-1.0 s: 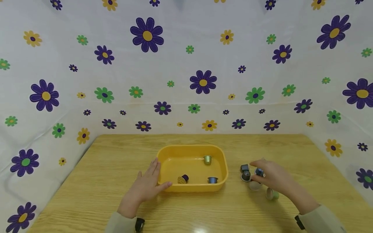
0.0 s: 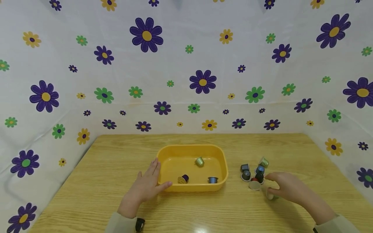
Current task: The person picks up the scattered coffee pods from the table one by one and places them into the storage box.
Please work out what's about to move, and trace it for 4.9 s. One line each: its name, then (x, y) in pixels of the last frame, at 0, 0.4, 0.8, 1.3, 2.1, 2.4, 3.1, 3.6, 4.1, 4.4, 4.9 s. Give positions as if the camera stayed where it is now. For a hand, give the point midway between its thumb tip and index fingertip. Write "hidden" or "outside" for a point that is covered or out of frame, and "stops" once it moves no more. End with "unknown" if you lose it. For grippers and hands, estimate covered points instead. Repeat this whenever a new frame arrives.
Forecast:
light green coffee pod: (271, 194) (271, 194) (271, 194) (271, 194) (264, 188) (257, 185) (239, 172) (223, 164) (214, 159) (214, 158) (211, 166)
right hand: (254, 181) (255, 186) (256, 188) (256, 192) (248, 186) (242, 181) (227, 169) (212, 161) (204, 156) (203, 155) (203, 153)

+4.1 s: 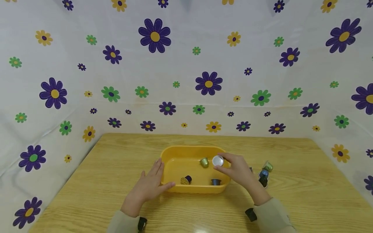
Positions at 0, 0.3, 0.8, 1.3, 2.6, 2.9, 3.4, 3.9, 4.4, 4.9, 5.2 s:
right hand: (208, 158) (207, 156) (208, 155) (210, 155) (246, 166) (250, 165) (254, 164) (256, 164) (257, 165) (259, 167) (259, 167)

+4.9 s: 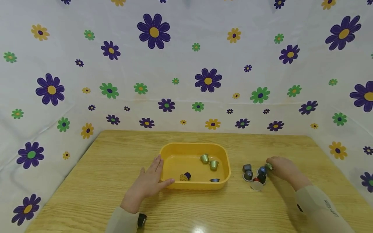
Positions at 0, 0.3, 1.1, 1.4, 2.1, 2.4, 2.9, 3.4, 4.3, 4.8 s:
light green coffee pod: (269, 166) (270, 166) (259, 166) (248, 166) (224, 163) (215, 164) (207, 162) (206, 162) (207, 174) (207, 174)
right hand: (258, 164) (258, 164) (247, 163) (237, 162) (213, 161) (206, 161) (198, 160) (197, 160) (197, 160) (206, 161)

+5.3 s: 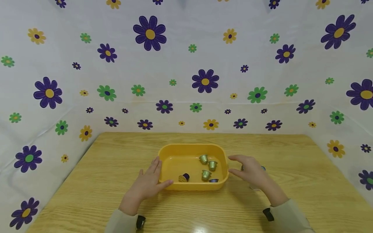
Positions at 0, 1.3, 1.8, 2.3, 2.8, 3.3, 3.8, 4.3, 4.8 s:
blue coffee pod: (263, 168) (263, 168) (263, 168) (260, 170) (259, 169) (261, 162) (251, 162) (248, 160) (242, 160)
right hand: (220, 161) (247, 157) (249, 163) (249, 167) (248, 167) (248, 160) (239, 160) (235, 158) (230, 158)

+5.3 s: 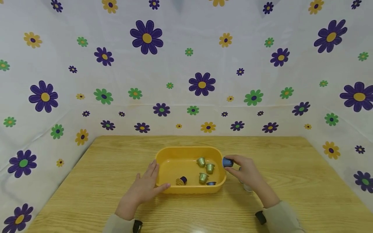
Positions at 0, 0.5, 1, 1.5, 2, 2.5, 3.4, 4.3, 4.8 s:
blue coffee pod: (228, 162) (211, 162) (198, 161) (194, 159) (192, 173) stops
right hand: (217, 160) (202, 161) (189, 159) (185, 157) (187, 158) (209, 161) (247, 164) (247, 167) (247, 169)

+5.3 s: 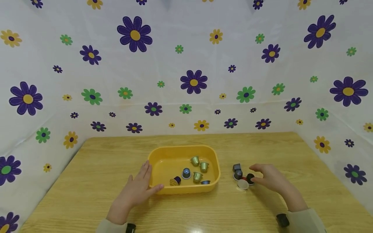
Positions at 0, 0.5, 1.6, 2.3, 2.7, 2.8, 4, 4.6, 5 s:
black coffee pod: (250, 179) (250, 178) (254, 180) (249, 166) (238, 163) (231, 161) (177, 152) (173, 153) (171, 153)
right hand: (240, 170) (238, 173) (241, 178) (237, 165) (228, 161) (220, 160) (170, 150) (167, 150) (165, 151)

